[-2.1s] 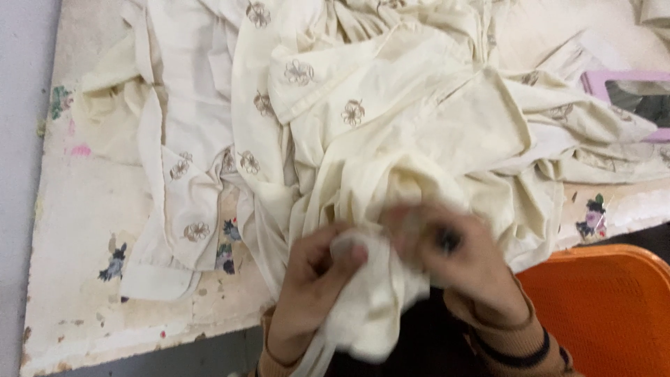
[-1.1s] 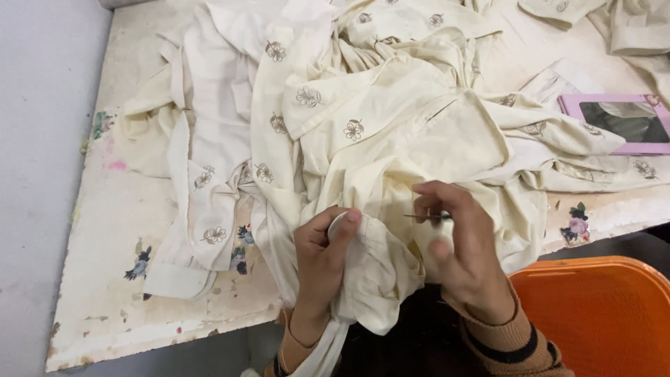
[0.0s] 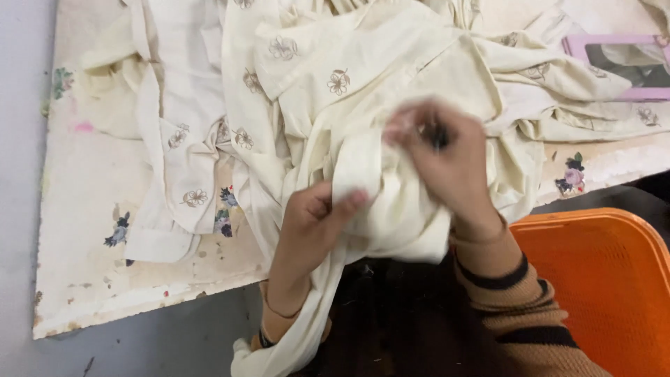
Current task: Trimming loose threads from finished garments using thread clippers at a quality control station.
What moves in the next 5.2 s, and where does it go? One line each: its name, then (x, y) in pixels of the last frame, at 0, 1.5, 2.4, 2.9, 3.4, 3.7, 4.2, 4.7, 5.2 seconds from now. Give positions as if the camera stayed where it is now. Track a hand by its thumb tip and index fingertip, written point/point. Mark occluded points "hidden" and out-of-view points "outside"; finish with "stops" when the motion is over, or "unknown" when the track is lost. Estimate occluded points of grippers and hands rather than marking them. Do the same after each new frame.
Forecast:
black and teal thread clippers: (434, 133) (431, 223) (447, 165) (529, 213) (435, 201) (389, 195) (363, 140) (365, 123) (358, 113)
cream embroidered blouse: (393, 157) (385, 150) (384, 145) (380, 145) (388, 143) (381, 136) (379, 156) stops
left hand: (358, 196)/(346, 219) (345, 254)/(363, 186) (336, 207)/(328, 231) (343, 204)/(360, 200) (308, 154)/(323, 160) (330, 141)/(330, 136) (327, 111)/(323, 103) (322, 105)/(324, 97) (319, 104)/(322, 100)
right hand: (384, 127)/(391, 128) (383, 224)/(386, 204) (426, 171)/(430, 148) (461, 219)/(499, 169) (360, 266)/(329, 235) (357, 176)/(344, 162) (335, 116)/(328, 112) (333, 109)/(329, 102) (330, 101)/(329, 97)

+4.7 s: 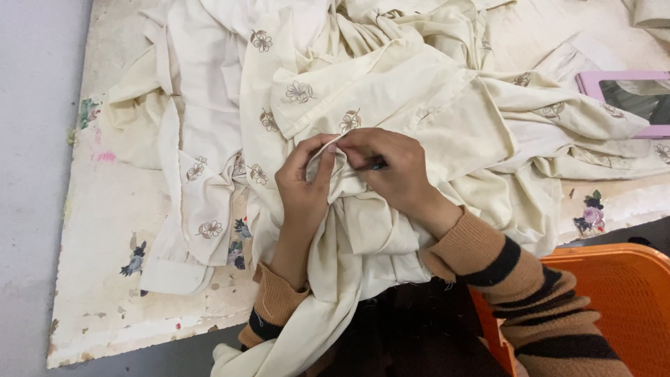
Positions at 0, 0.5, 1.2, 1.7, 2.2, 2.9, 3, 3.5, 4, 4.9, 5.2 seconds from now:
black and teal thread clippers: (374, 164) (367, 154) (359, 153) (359, 159) (345, 161) (347, 123) (357, 107) (409, 67) (360, 128) (354, 147) (362, 152)
cream embroidered blouse: (387, 199) (384, 196) (364, 177) (373, 177) (362, 170) (341, 152) (350, 150) (360, 148) (353, 150) (339, 123) (337, 111)
left hand: (332, 146)/(334, 138) (329, 145)/(332, 141) (323, 157)/(322, 146) (320, 157)/(324, 147) (314, 154)/(320, 145) (302, 148)/(294, 110) (297, 133)/(291, 104) (325, 138)/(328, 124) (266, 172)/(274, 193) (250, 137)/(247, 161) (294, 158)/(275, 118)
right hand: (343, 151)/(338, 145) (340, 142)/(339, 139) (335, 156)/(342, 150) (332, 151)/(337, 154) (324, 158)/(329, 156) (321, 109)/(323, 102) (326, 91)/(331, 88) (377, 49)/(372, 54) (331, 129)/(310, 107) (318, 130)/(315, 115) (319, 141)/(322, 128)

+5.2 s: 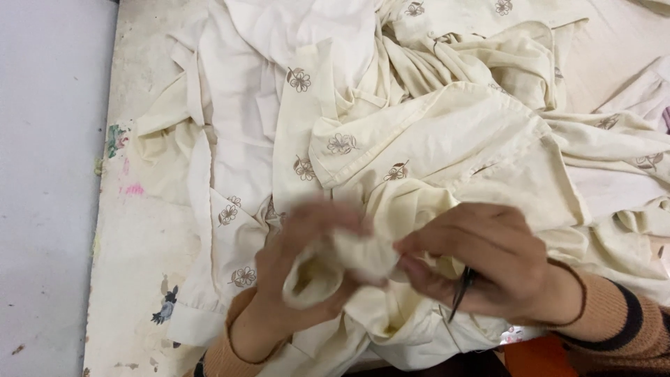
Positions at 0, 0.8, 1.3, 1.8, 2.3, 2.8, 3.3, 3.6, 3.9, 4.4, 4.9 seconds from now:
black and teal thread clippers: (463, 287) (538, 307) (482, 311) (452, 274) (410, 278) (644, 51) (265, 306) (594, 61) (550, 12) (534, 43) (572, 180)
cream embroidered blouse: (424, 220) (424, 216) (427, 219) (423, 216) (418, 216) (461, 227) (483, 199) (458, 184) (437, 168) (441, 196) (409, 231)
left hand: (364, 271)/(345, 228) (377, 304)/(380, 319) (400, 296)/(405, 308) (378, 298)/(390, 305) (371, 289)/(384, 310) (391, 242)/(374, 184) (448, 170)/(439, 135) (267, 143)/(275, 50) (317, 82)/(308, 75) (321, 184)/(308, 102) (305, 176)/(317, 189)
right hand: (400, 257)/(404, 243) (450, 318)/(445, 307) (411, 310)/(413, 285) (433, 332)/(429, 240) (435, 264)/(414, 259) (584, 43)/(634, 7) (273, 310)/(279, 303) (502, 86)/(491, 89) (509, 39)/(465, 40) (435, 63)/(462, 79) (443, 116)/(457, 104)

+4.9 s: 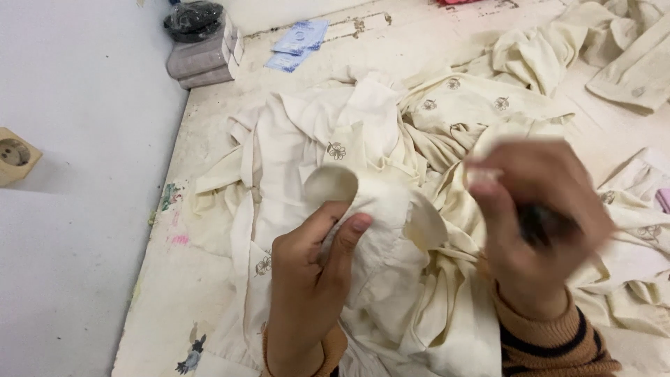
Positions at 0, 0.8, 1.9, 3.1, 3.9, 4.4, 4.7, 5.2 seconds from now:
black and teal thread clippers: (536, 224) (509, 224) hidden (495, 330) (496, 292) (518, 293) (455, 306) (510, 357)
cream embroidered blouse: (434, 262) (421, 259) (433, 249) (428, 245) (429, 252) (427, 254) (423, 246) (434, 245)
left hand: (362, 220)/(366, 231) (321, 212)/(337, 218) (332, 223)/(340, 237) (346, 245)/(289, 216) (364, 254)/(322, 237) (365, 251)/(329, 231) (358, 247)/(334, 217) (388, 303)/(373, 311)
right hand: (454, 184)/(463, 178) (468, 198)/(460, 211) (418, 264)/(401, 264) (419, 326)/(406, 308) (476, 264)/(410, 291) (449, 308)/(426, 282) (411, 273)/(396, 249) (475, 358)/(439, 310)

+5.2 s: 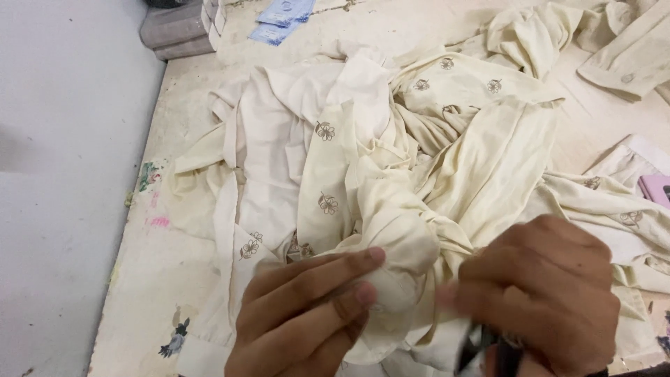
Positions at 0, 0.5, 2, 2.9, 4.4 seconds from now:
black and teal thread clippers: (508, 354) (508, 289) (425, 203) (491, 207) (487, 290)
left hand: (379, 296)/(364, 305) (377, 295)/(374, 311) (365, 214)/(367, 205) (384, 262)/(393, 259) (389, 245)/(396, 246)
right hand: (473, 357)/(433, 303) (477, 282)/(426, 294) (416, 211)/(413, 190) (467, 211)/(450, 192) (440, 259)/(433, 254)

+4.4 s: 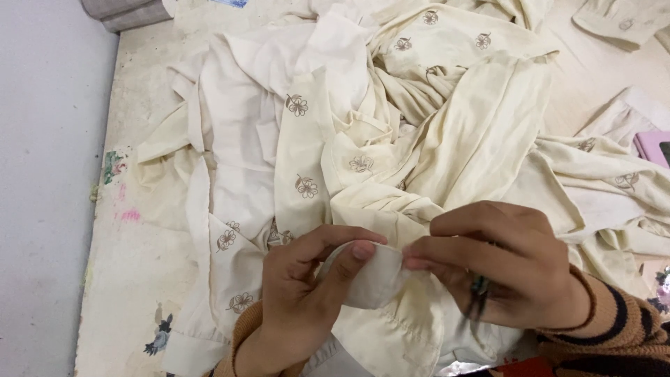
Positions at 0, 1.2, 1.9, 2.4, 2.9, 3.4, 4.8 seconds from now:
black and teal thread clippers: (477, 293) (500, 317) (476, 263) (496, 270) (491, 339) (525, 306) (454, 275)
left hand: (365, 243)/(375, 241) (375, 251)/(383, 246) (361, 242)/(376, 247) (366, 247)/(378, 250) (358, 270)/(362, 247) (381, 281)/(389, 279) (381, 305)/(362, 227)
right hand: (423, 259)/(415, 253) (461, 281)/(425, 282) (432, 291)/(444, 265) (452, 267)/(434, 284) (423, 292)/(431, 268) (473, 278)/(467, 267) (428, 276)/(394, 254)

